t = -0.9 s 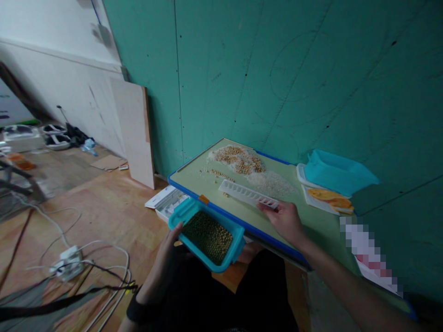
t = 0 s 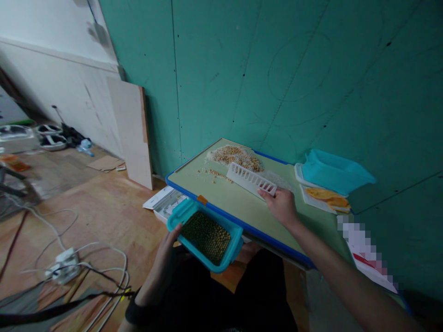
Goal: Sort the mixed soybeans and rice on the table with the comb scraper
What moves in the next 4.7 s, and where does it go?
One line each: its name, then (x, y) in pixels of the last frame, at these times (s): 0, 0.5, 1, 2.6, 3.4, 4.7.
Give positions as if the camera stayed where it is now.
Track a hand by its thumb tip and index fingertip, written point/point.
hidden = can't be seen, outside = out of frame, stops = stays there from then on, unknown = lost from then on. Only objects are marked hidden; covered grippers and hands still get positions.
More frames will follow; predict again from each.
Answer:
blue plastic container of beans: (206, 235) (205, 235) (206, 235) (203, 235) (203, 234) (196, 228)
white comb scraper: (251, 181) (250, 181) (248, 185) (238, 175) (233, 179) (214, 200)
left hand: (182, 225)/(187, 219) (182, 224)/(188, 219) (182, 225)/(188, 219) (179, 229)/(183, 219) (178, 221)/(184, 219) (169, 217)/(178, 216)
right hand: (259, 189)/(259, 194) (259, 189)/(257, 192) (257, 195)/(255, 196) (246, 184)/(245, 185) (242, 187)/(240, 186) (226, 205)/(220, 203)

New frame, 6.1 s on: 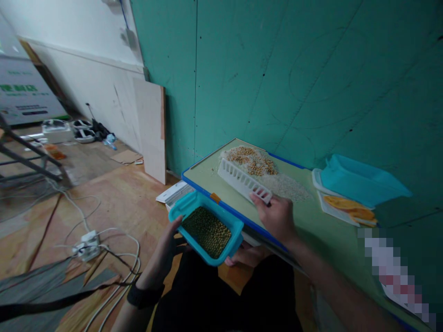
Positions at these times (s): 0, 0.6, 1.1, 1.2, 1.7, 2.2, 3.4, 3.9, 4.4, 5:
blue plastic container of beans: (206, 230) (200, 231) (200, 230) (200, 230) (200, 230) (201, 231) (196, 224) (202, 225) (200, 223) (197, 220)
white comb scraper: (244, 183) (233, 163) (230, 164) (231, 163) (233, 163) (228, 164) (227, 173) (235, 182) (234, 202) (218, 183)
left hand: (180, 217)/(187, 219) (175, 217)/(183, 220) (176, 217)/(184, 218) (176, 217)/(183, 217) (176, 217)/(184, 219) (175, 216)/(183, 219) (170, 212)/(178, 215) (178, 212)/(185, 214) unknown
right hand: (252, 194)/(250, 197) (239, 170)/(241, 173) (237, 171)/(238, 172) (238, 170)/(239, 172) (239, 170)/(240, 173) (235, 171)/(237, 173) (234, 181)/(235, 180) (243, 190)/(242, 189) (244, 214)/(238, 214) (227, 191)/(225, 193)

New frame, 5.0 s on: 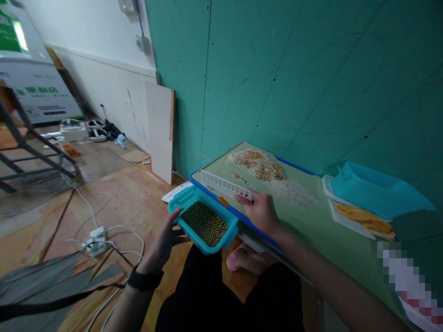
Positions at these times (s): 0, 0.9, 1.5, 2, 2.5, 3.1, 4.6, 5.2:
blue plastic container of beans: (204, 222) (215, 235) (223, 245) (223, 246) (219, 240) (218, 237) (214, 235) (213, 235)
white comb scraper: (226, 186) (268, 178) (264, 180) (258, 182) (253, 183) (249, 184) (248, 166) (243, 173)
right hand: (236, 195)/(234, 197) (274, 183)/(275, 182) (271, 186)/(273, 184) (265, 187)/(266, 185) (261, 190)/(263, 187) (258, 192)/(258, 188) (253, 173)/(255, 170) (250, 178)/(251, 174)

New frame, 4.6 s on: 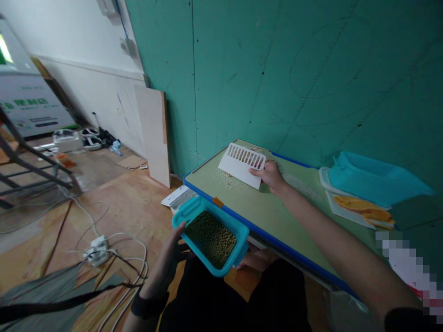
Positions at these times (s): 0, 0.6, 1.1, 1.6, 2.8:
blue plastic container of beans: (211, 237) (211, 237) (209, 235) (208, 232) (205, 227)
white comb scraper: (242, 164) (237, 171) (237, 174) (236, 177) (236, 181)
left hand: (185, 223)/(193, 223) (185, 221)/(192, 222) (184, 221)/(191, 226) (182, 222)/(190, 221) (178, 222)/(184, 217)
right hand: (248, 171)/(249, 167) (245, 176)/(245, 171) (246, 180)/(247, 176) (247, 184)/(246, 179) (241, 188)/(244, 185)

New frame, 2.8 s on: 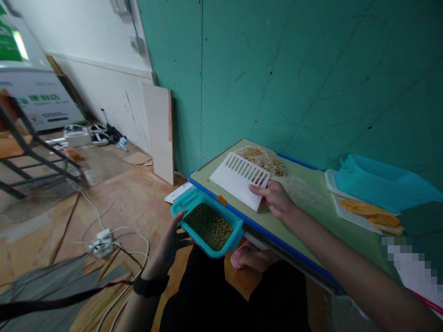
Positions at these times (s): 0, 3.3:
blue plastic container of beans: (208, 224) (221, 242)
white comb scraper: (240, 180) (270, 194)
left hand: (182, 218)/(187, 213) (204, 231)/(202, 231)
right hand: (245, 187)/(248, 185) (291, 217)/(281, 212)

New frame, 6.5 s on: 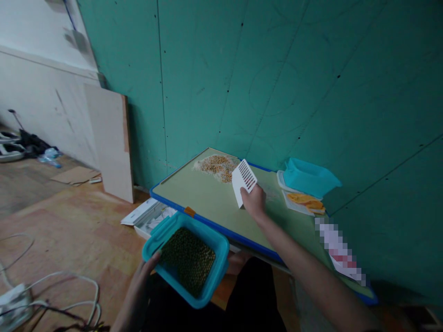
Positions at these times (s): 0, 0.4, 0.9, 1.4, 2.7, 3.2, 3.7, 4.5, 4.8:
blue plastic container of beans: (187, 258) (180, 252) (181, 252) stops
white comb scraper: (244, 182) (242, 178) (240, 178) (238, 177) (224, 172) (220, 170) stops
left hand: (164, 249)/(163, 244) (156, 240)/(156, 241) (157, 239)/(159, 239) (158, 238)/(160, 236) (159, 236)/(164, 234) unknown
right hand: (243, 188)/(242, 187) (244, 186)/(244, 185) (242, 185)/(241, 183) (240, 186)/(240, 184) (229, 180)/(230, 179) (225, 177)/(225, 173) stops

